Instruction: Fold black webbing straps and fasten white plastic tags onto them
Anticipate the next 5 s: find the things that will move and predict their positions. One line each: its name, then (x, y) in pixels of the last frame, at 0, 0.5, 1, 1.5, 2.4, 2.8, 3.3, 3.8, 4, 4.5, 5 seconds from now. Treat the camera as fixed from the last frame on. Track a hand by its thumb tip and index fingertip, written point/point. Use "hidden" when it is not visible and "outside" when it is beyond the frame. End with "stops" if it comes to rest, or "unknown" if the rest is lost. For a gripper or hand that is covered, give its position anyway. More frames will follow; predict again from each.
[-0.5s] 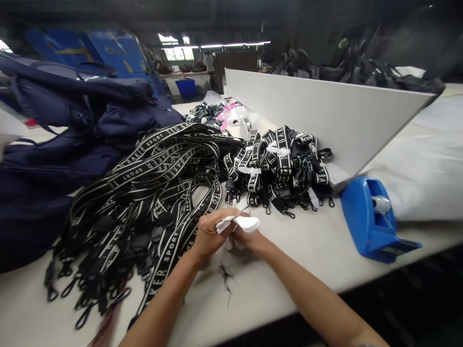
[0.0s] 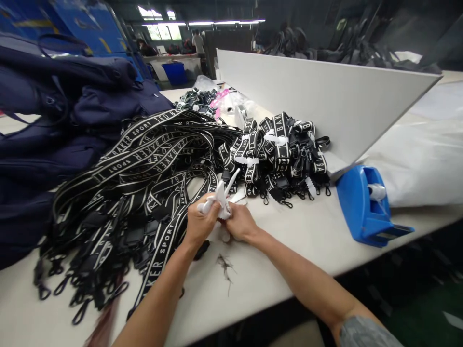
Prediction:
bunch of white plastic tags: (218, 202) (214, 210) (229, 198) (236, 197) (222, 200) (213, 213) (210, 207) (200, 204) (202, 211) (226, 210) (212, 211)
left hand: (224, 205)/(225, 201) (214, 191)/(218, 201) (198, 194)/(200, 194) (199, 193)/(199, 196) (219, 212)/(202, 190) (226, 206)/(218, 192) (194, 192)/(192, 197) (206, 199)/(210, 195) (205, 202)/(208, 199) (186, 212)/(188, 205) outside/(173, 330)
right hand: (222, 218)/(220, 213) (219, 231)/(216, 227) (225, 211)/(226, 203) (232, 193)/(239, 206) (223, 212)/(228, 203) (226, 211)/(217, 199) (231, 205)/(226, 200) (211, 212)/(207, 195) (208, 226)/(213, 192) (242, 206)/(242, 208) (223, 225)/(231, 216)

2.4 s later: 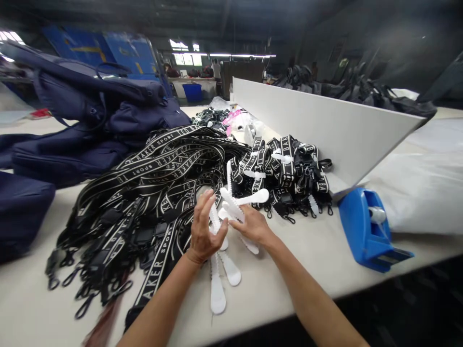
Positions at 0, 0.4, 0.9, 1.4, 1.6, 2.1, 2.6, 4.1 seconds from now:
bunch of white plastic tags: (230, 207) (220, 219) (218, 214) (210, 209) (211, 216) (233, 218) (219, 218) hidden
left hand: (226, 218)/(216, 195) (234, 213)/(226, 201) (205, 198)/(203, 202) (216, 205)/(219, 202) (215, 207)/(218, 205) (201, 213)/(203, 208) (165, 343)/(175, 328) unknown
right hand: (229, 219)/(234, 212) (232, 219)/(225, 207) (237, 213)/(233, 208) (220, 217)/(216, 201) (215, 231)/(222, 200) (248, 215)/(247, 217) (227, 233)/(236, 225) unknown

